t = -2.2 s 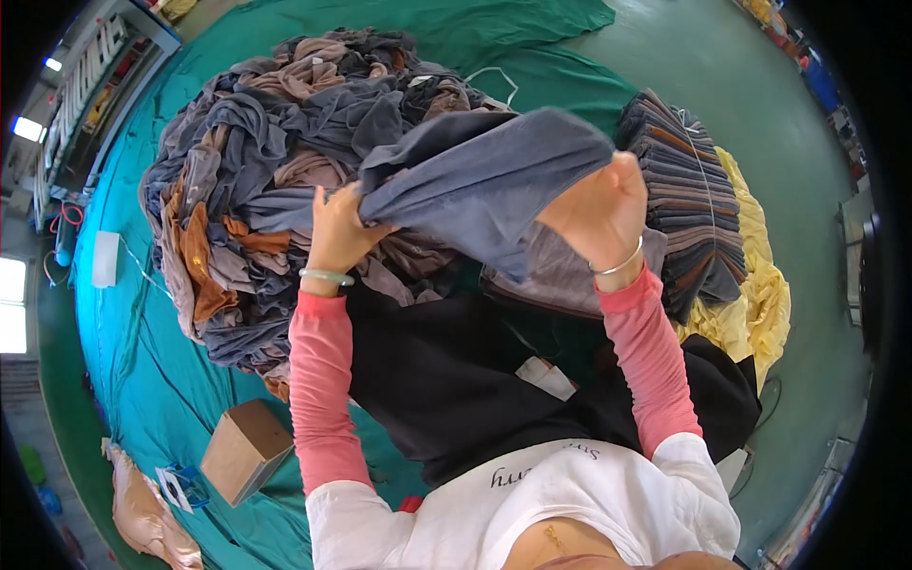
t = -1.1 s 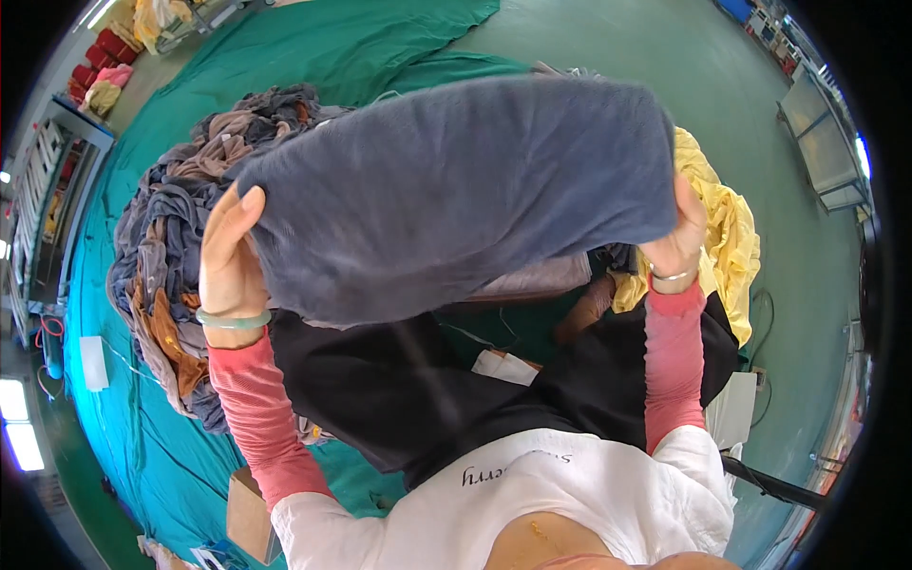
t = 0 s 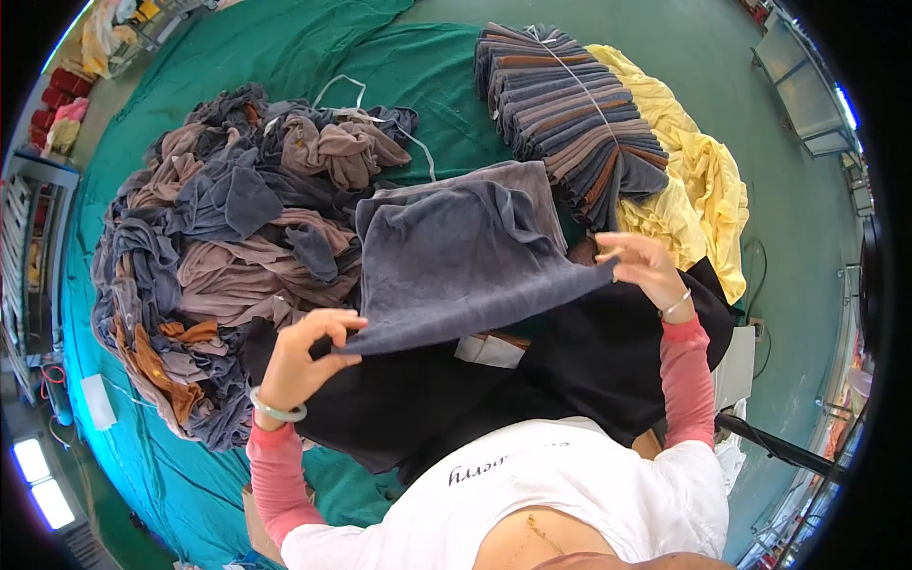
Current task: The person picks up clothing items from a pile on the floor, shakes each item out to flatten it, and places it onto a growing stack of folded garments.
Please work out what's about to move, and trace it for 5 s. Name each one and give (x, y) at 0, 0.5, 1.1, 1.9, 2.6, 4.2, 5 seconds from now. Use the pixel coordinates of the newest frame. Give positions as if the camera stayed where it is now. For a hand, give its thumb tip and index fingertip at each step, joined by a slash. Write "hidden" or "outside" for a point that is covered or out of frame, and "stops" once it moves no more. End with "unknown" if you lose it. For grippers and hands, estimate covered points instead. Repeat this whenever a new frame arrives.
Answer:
blue-gray towel: (463, 268) (498, 114) (473, 240) (446, 232) stops
blue-gray towel: (256, 207) (256, 207) (256, 207) (256, 207) (369, 192) (405, 104) (437, 97)
left hand: (353, 358)/(340, 345) (276, 190)/(240, 186) (352, 236)/(339, 230) (301, 254)/(305, 224) (314, 170)/(326, 166) (213, 126)/(234, 109) (241, 131)/(293, 118)
right hand: (618, 271)/(604, 241) (689, 99)/(676, 66) (585, 188)/(577, 167) unknown

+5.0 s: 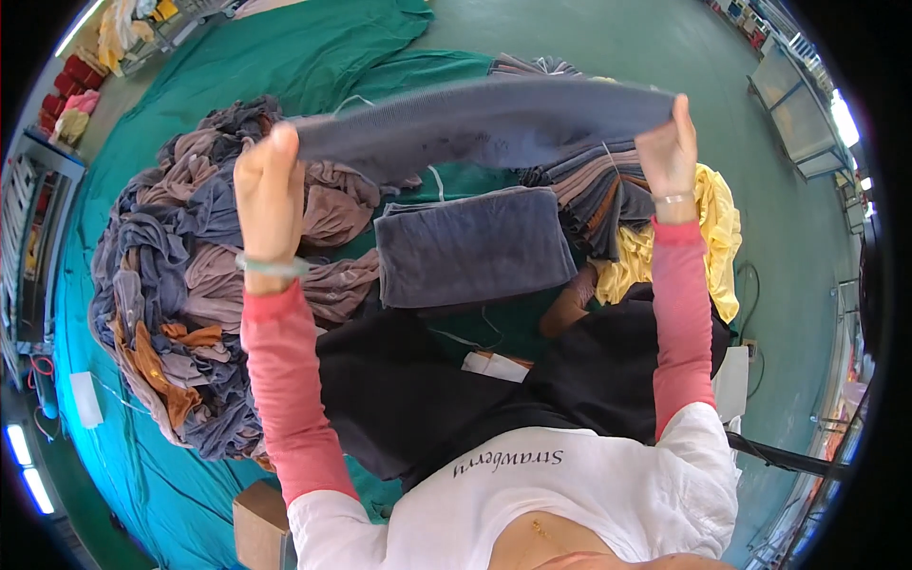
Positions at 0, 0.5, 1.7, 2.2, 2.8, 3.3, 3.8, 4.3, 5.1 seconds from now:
blue-gray towel: (477, 123) (482, 292) (463, 247) stops
mauve towel: (339, 282) hidden (324, 284) (326, 159) (359, 156) (386, 151) (418, 134) (499, 256) (472, 202)
left hand: (292, 132)/(338, 128) (380, 273)/(389, 274) (300, 279)/(293, 256) (302, 154)/(309, 147) (274, 159)/(278, 148) (246, 147)/(273, 141) (290, 129)/(293, 114) (376, 332)/(387, 320) (383, 210)/(380, 161)
right hand: (680, 106)/(669, 99) (617, 239)/(600, 238) (501, 251)/(509, 210) (484, 227)/(486, 199) (456, 67)/(445, 64) (506, 73)/(488, 74) (584, 77)/(586, 75) (654, 255)/(650, 254) (575, 197)/(569, 201)

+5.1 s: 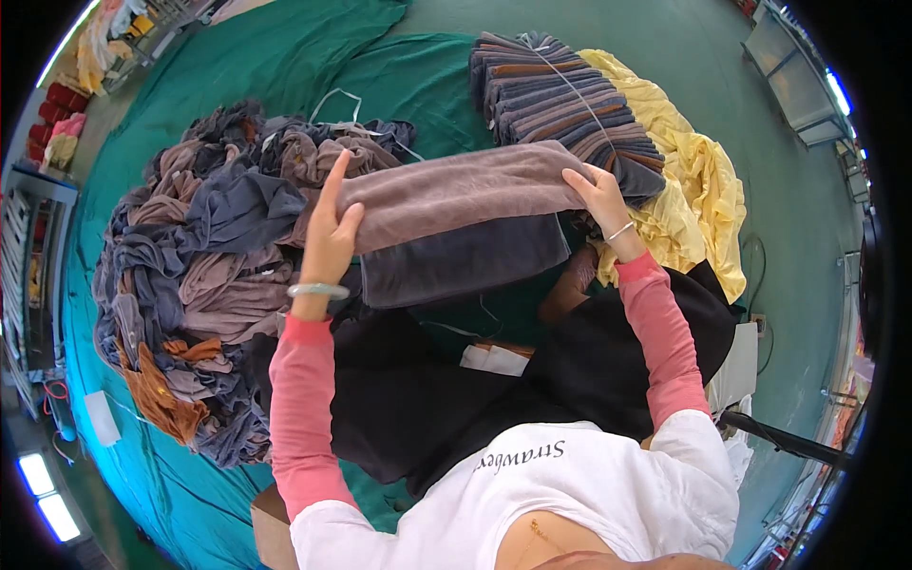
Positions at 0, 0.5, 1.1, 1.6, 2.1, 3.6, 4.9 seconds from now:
mauve towel: (456, 192) (455, 246) (457, 240) (457, 240) (457, 240) (457, 240) hidden
blue-gray towel: (242, 208) (242, 208) (242, 208) (293, 186) (256, 171) (447, 142) (466, 240)
left hand: (363, 210)/(355, 160) (423, 250)/(407, 206) (272, 250)/(258, 234) (247, 154)/(263, 144) (116, 214)/(136, 159) (293, 236)/(290, 225) (422, 275)/(419, 229)
right hand: (567, 178)/(562, 183) (489, 225)/(499, 179) (499, 221)/(509, 181) (488, 210)/(499, 167) (359, 212)/(344, 177) (692, 112)/(677, 112) (521, 219)/(530, 184)

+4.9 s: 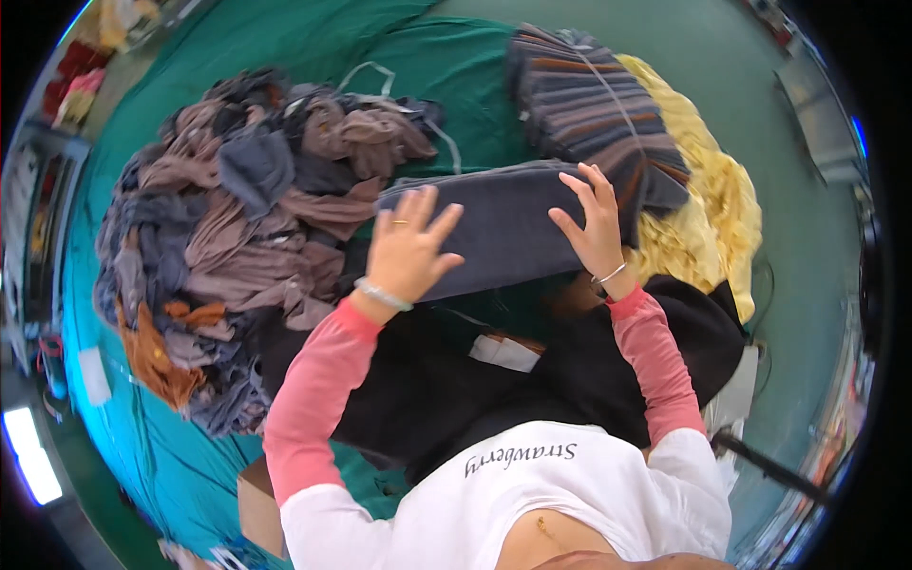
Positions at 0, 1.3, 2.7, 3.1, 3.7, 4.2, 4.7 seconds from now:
blue-gray towel: (499, 228) (461, 231) stops
mauve towel: (268, 271) (307, 262) (305, 162) (310, 164) (309, 156) (310, 151) (319, 157)
left hand: (448, 258)/(451, 210) (291, 260)/(284, 247) (264, 149)/(291, 132) (267, 151)/(301, 135) (295, 159)/(294, 136) (300, 171)/(295, 119) (310, 168)/(310, 118)
right hand: (555, 215)/(568, 181) (355, 283)/(316, 196) (320, 150)/(323, 129) (325, 147)/(329, 154) (350, 112)/(355, 106) (334, 151)/(340, 138) (342, 144)/(349, 135)

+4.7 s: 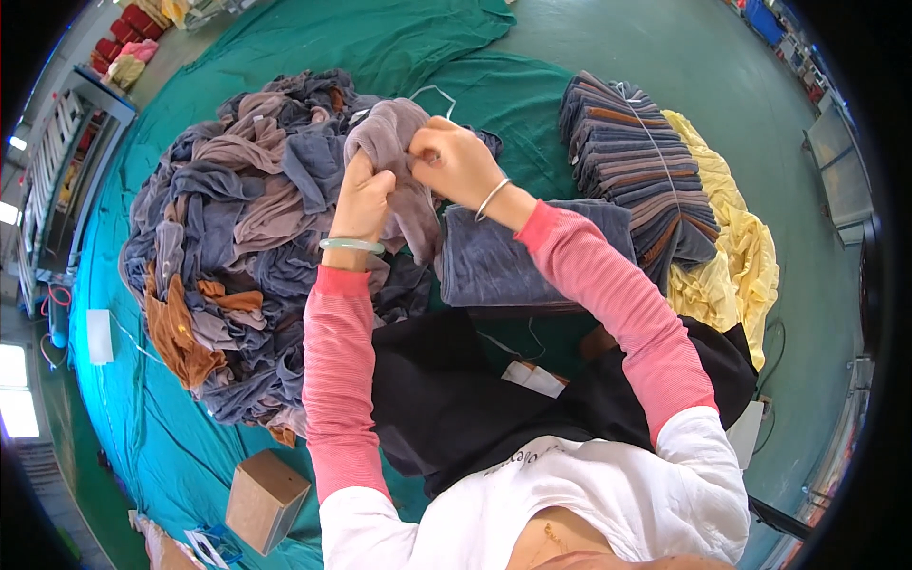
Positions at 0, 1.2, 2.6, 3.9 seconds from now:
mauve towel: (399, 168) (522, 140) (535, 259) (563, 259)
left hand: (387, 178)/(392, 130) (390, 113)/(383, 89) (438, 277)/(445, 242) (546, 114)/(543, 126)
right hand: (420, 161)/(426, 154) (664, 103)/(664, 100) (632, 269)/(634, 252) (526, 170)/(520, 116)

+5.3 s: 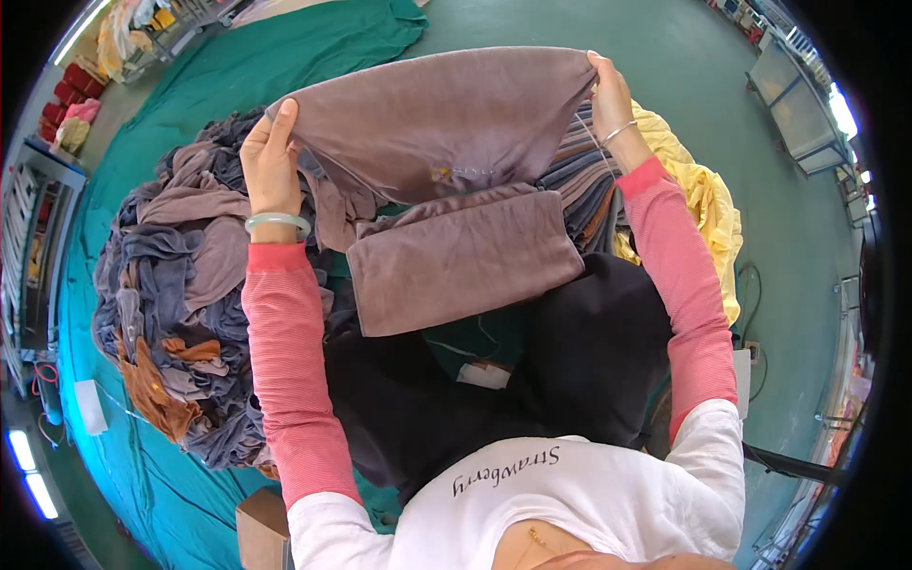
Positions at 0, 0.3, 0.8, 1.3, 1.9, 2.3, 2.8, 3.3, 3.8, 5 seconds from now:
mauve towel: (442, 121) (458, 127) (498, 134) (486, 228) (471, 213) (467, 264) stops
mauve towel: hidden hidden hidden hidden hidden hidden hidden (298, 159) (398, 88) (451, 130)
left hand: (288, 106)/(299, 103) (314, 118)/(317, 90) (316, 158)/(297, 110) (366, 218)/(360, 196) (365, 255)/(373, 218) (270, 283)/(268, 267) (271, 338)/(270, 341) (212, 114)/(223, 100) outside (295, 110)/(301, 104)
right hand: (593, 56)/(575, 61) (616, 68)/(583, 70) (693, 110)/(672, 108) (613, 175)/(599, 179) (601, 213)/(585, 201) (600, 226)/(585, 215) (595, 228)/(580, 214) (531, 196)/(513, 167) (426, 165)/(417, 112) (603, 77)/(595, 73)

